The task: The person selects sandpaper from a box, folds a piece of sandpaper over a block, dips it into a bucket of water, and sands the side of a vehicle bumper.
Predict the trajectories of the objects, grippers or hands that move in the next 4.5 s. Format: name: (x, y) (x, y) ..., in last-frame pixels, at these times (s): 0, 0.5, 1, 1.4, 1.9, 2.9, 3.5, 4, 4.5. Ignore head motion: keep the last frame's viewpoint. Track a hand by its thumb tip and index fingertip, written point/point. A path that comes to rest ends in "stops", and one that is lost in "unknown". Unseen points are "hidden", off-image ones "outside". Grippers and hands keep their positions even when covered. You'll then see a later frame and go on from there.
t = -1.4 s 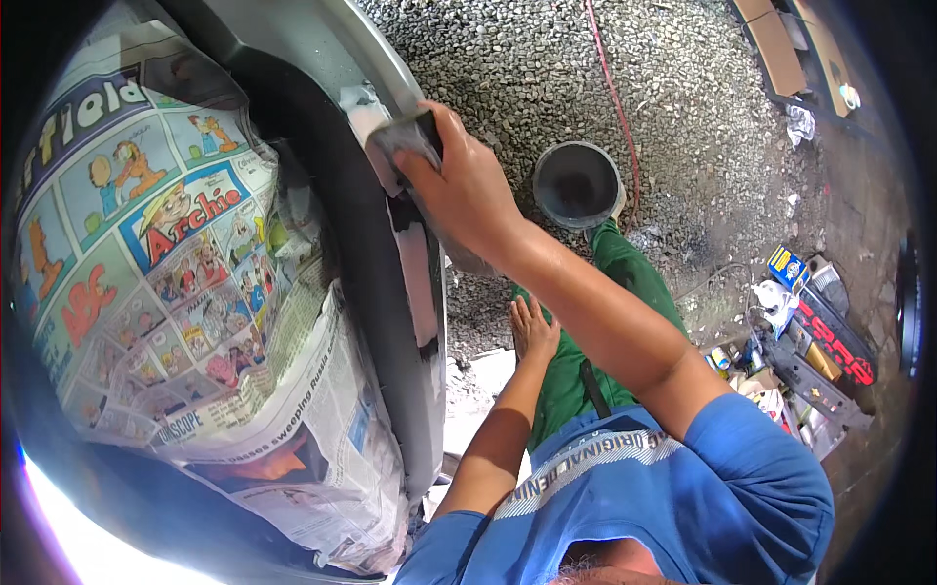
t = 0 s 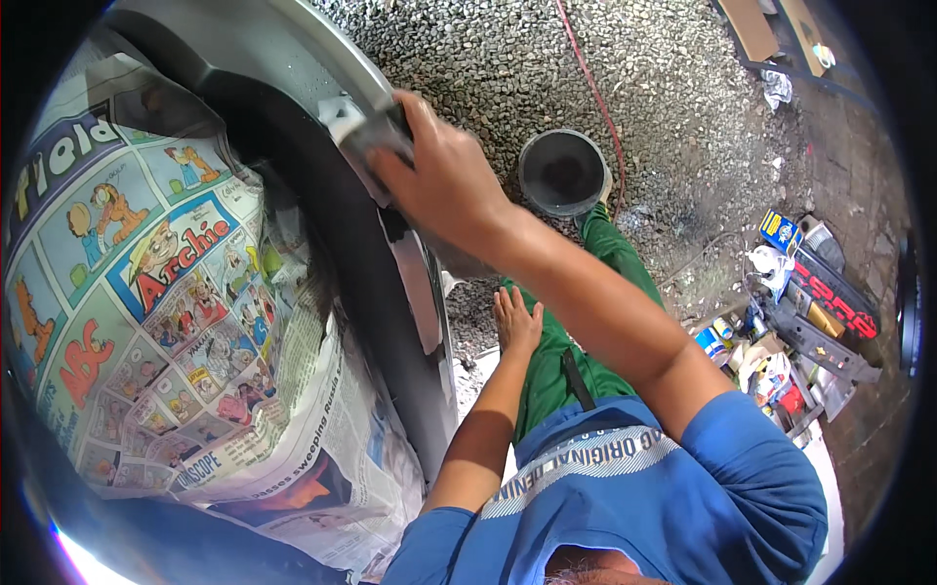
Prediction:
small dark sanding block: (376, 139) (372, 83) (368, 125) (364, 112) (371, 74) (601, 80) (735, 252) (729, 241) (722, 242)
long dark sandpaper strip: (451, 254) (445, 204) (444, 248) (444, 236) (448, 194) (625, 179) (732, 300) (730, 290) (726, 290)
right hand: (378, 139)/(405, 87) (376, 110)/(405, 55) (362, 129)/(387, 75) (356, 121)/(382, 87) (370, 104)/(394, 53) (604, 88)/(614, 67) (736, 254)/(745, 245) (731, 243)/(738, 232) (725, 244)/(733, 234)

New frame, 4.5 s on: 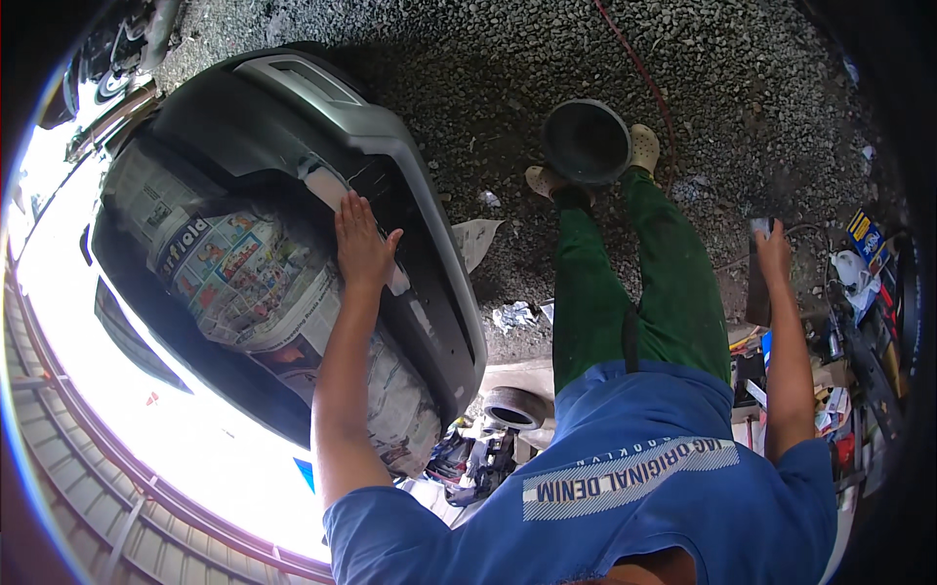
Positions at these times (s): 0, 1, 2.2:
small dark sanding block: (760, 227) (738, 190) (721, 63)
long dark sandpaper strip: (757, 285) (759, 252) (799, 285)
left hand: (400, 230)/(360, 198) (593, 323)/(576, 307) (707, 119)/(678, 59)
right hand: (761, 230)/(776, 219) (736, 196)/(749, 173) (826, 240)/(804, 172)

